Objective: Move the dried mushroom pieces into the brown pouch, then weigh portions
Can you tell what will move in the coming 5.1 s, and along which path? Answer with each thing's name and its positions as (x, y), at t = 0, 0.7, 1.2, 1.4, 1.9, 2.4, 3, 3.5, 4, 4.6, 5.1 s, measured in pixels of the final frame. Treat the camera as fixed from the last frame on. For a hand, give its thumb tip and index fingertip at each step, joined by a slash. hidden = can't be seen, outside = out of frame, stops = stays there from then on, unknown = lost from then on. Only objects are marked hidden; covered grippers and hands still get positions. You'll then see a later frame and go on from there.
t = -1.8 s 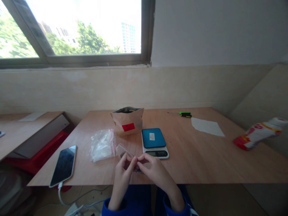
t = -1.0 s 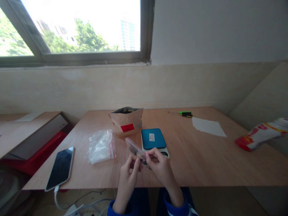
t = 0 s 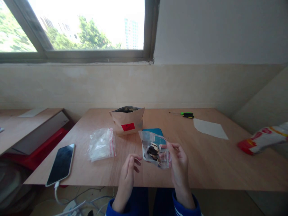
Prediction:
clear zip bag with red seal: (155, 149) (139, 155) (137, 154) (138, 156) (118, 152) (112, 154) (125, 154) (123, 151) (120, 152) (110, 151) (112, 152)
small dark dried mushroom piece: hidden hidden hidden (144, 162) (135, 107) hidden hidden hidden hidden hidden hidden
broad dark dried mushroom piece: hidden (133, 156) (130, 155) (131, 155) (108, 155) (100, 157) (121, 159) (123, 156) (126, 136) (128, 107) hidden
pale round dried mushroom piece: (153, 151) (139, 160) (136, 160) (137, 161) (115, 158) (107, 161) hidden hidden (117, 155) (110, 156) (111, 156)
long dark dried mushroom piece: hidden (143, 173) (140, 172) (140, 175) (120, 169) (114, 172) (131, 170) (129, 167) (122, 167) (114, 168) (115, 167)
left hand: (132, 157)/(140, 160) (127, 156)/(130, 152) (125, 152)/(132, 152) (125, 152)/(130, 152) (104, 156)/(111, 153) (95, 158)/(105, 155) (113, 157)/(116, 152) (108, 154)/(120, 148) (101, 155)/(113, 146) (93, 158)/(105, 147) (95, 157)/(107, 147)
right hand: (168, 143)/(168, 146) (147, 157)/(145, 150) (143, 159)/(140, 157) (143, 158)/(140, 157) (136, 105)/(138, 103) (134, 114)/(129, 114) (116, 152)/(120, 150) (122, 152)/(126, 149) (130, 132)/(134, 130) (130, 104)/(133, 102) (132, 106)/(131, 105)

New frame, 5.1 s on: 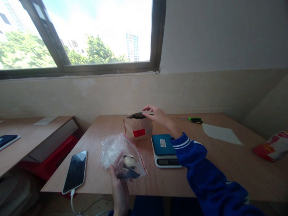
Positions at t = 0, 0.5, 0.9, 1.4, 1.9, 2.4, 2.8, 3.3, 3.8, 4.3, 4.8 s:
clear zip bag with red seal: (127, 158) (134, 154) (135, 155) (129, 156) (128, 155) (130, 154) (129, 155) (121, 152) (113, 150) (114, 147) (114, 147)
pale round dried mushroom piece: (130, 161) (132, 159) (135, 158) (141, 110) (139, 118) (139, 118) (139, 118) (139, 118) hidden hidden hidden
long dark dried mushroom piece: (131, 174) (138, 169) (141, 167) (133, 169) (131, 169) (133, 166) (134, 169) (140, 136) (142, 115) hidden hidden
left hand: (113, 163)/(121, 153) (119, 164)/(124, 152) (129, 163)/(126, 152) (120, 163)/(121, 152) (118, 163)/(119, 152) (119, 162)/(119, 151) (120, 162)/(120, 151) unknown
right hand: (144, 113)/(143, 111) (144, 134)/(139, 138) (135, 163)/(136, 157) (141, 113)/(143, 109) (140, 117)/(140, 118) (140, 148)/(137, 151) (138, 169)/(137, 167) (145, 133)/(144, 133) (142, 114)/(140, 115) (148, 116)/(146, 119) (150, 116)/(144, 116)

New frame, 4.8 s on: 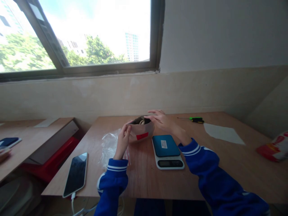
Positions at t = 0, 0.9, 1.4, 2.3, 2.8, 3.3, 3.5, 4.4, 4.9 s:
left hand: (131, 126)/(134, 124) (129, 124)/(132, 121) (128, 118)/(130, 122) (126, 116)/(127, 119) (125, 131)/(121, 128) (144, 135)/(128, 126) (144, 134)/(127, 124) unknown
right hand: (150, 117)/(144, 117) (135, 120)/(135, 123) (149, 117)/(149, 114) (146, 114)/(145, 115) (180, 137)/(176, 133) (199, 153)/(193, 151) (203, 154)/(196, 151) (200, 152)/(194, 150) (199, 153)/(193, 151)

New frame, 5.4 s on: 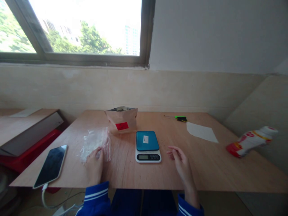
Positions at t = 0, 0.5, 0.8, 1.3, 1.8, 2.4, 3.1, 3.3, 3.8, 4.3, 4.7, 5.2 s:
clear zip bag with red seal: (97, 143) (100, 136) (146, 137) (132, 141) (128, 147) (126, 145) (124, 148) (107, 145) (105, 148) (107, 149) stops
left hand: (102, 150)/(102, 148) (99, 149)/(99, 141) (136, 159)/(142, 150) (139, 155)/(142, 155) (138, 155)/(140, 160) (137, 159)/(141, 162) (125, 154)/(125, 160) (104, 151)/(106, 155) (114, 148)/(114, 153) (104, 147)/(107, 148) (105, 147)/(108, 148) (101, 149)/(105, 152)
right hand: (172, 148)/(169, 148) (163, 147)/(158, 147) (150, 147)/(144, 141) (144, 152)/(134, 149) (139, 152)/(132, 150) (136, 153)/(134, 157) (135, 154)/(129, 150) (149, 149)/(144, 146) (159, 151)/(155, 149) (154, 160)/(150, 158) (152, 159)/(148, 157) (124, 108)/(121, 109)

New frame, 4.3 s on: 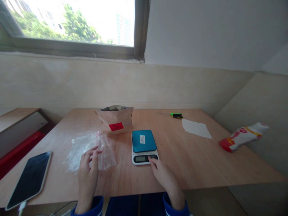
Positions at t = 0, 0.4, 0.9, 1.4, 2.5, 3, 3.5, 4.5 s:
brown paper pouch with red label: (116, 119) (116, 119) (116, 119) (114, 126) (116, 123) (114, 123) (115, 120) (115, 120)
pale round dried mushroom piece: hidden hidden hidden hidden hidden (113, 111) (140, 131) (139, 137)
left hand: (96, 153)/(100, 152) (96, 152)/(101, 152) (92, 156)/(98, 158) (100, 157)/(106, 159) (107, 159)/(111, 161) (106, 158)/(110, 161) stops
right hand: (151, 160)/(147, 159) (150, 160)/(145, 158) (118, 107)/(114, 108) (120, 122)/(118, 125) (119, 123)/(116, 117) (113, 113)/(111, 111) (139, 131)/(139, 127) (139, 127)/(136, 123)

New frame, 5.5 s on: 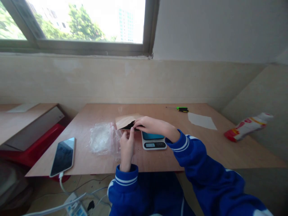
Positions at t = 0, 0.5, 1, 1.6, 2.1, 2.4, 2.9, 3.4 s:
jagged dark dried mushroom piece: hidden hidden hidden (139, 118) (160, 122) (158, 129) (159, 131) hidden
left hand: (133, 128)/(135, 133) (131, 129)/(133, 134) (131, 129)/(134, 134) (128, 127)/(132, 128) (126, 126)/(129, 128) (128, 125)/(130, 127) (127, 123)/(130, 128) (128, 125)/(130, 130)
right hand: (136, 129)/(133, 131) (134, 124)/(126, 123) (131, 124)/(126, 125) (142, 119)/(139, 118) (160, 125)/(158, 121) (158, 130)/(159, 126) (150, 121)/(146, 120) (137, 123)/(135, 126)

